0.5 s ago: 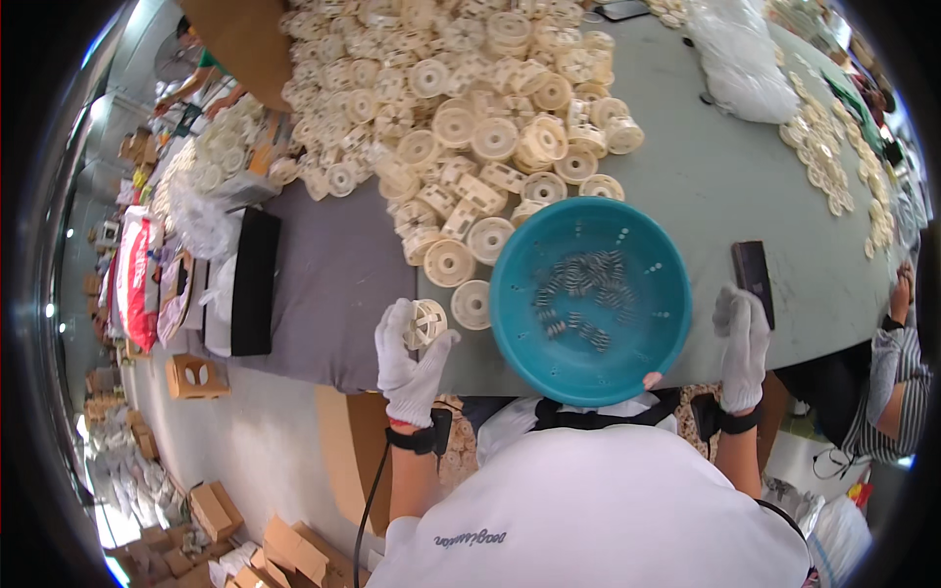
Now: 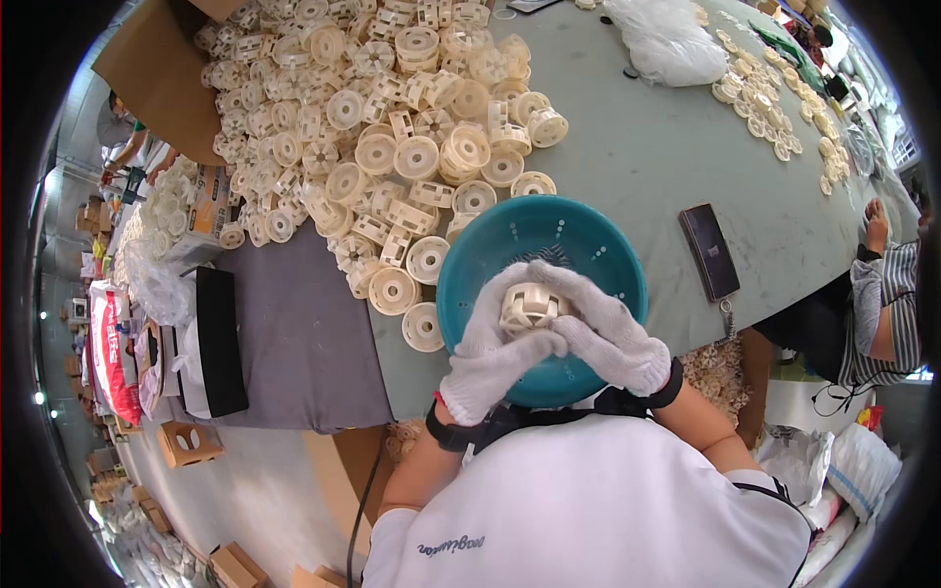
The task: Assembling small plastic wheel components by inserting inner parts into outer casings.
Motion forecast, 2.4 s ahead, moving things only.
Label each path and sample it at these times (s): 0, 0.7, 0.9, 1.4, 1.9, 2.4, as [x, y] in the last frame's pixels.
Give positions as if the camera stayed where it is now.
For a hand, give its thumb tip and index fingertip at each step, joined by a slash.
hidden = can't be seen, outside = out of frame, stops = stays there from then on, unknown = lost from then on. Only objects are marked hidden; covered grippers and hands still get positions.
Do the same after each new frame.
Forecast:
cream plastic wheel casing: [529, 310] [525, 297] [504, 285] [400, 440] hidden hidden
cream spoked plastic wheel insert: [532, 304] [550, 298] [537, 299] [716, 361] hidden hidden
cream plastic wheel assembly: [425, 326] [425, 326] [425, 326] [425, 326] [415, 325] [481, 293]
left hand: [553, 333]/[512, 262] [528, 311]/[529, 298] [501, 294]/[507, 296] [387, 438]/[391, 432] [417, 349]/[414, 339] [489, 315]/[478, 280]
right hand: [559, 323]/[544, 267] [561, 289]/[553, 285] [560, 296]/[553, 292] [726, 342]/[714, 333] [620, 343]/[599, 312] [534, 319]/[517, 275]

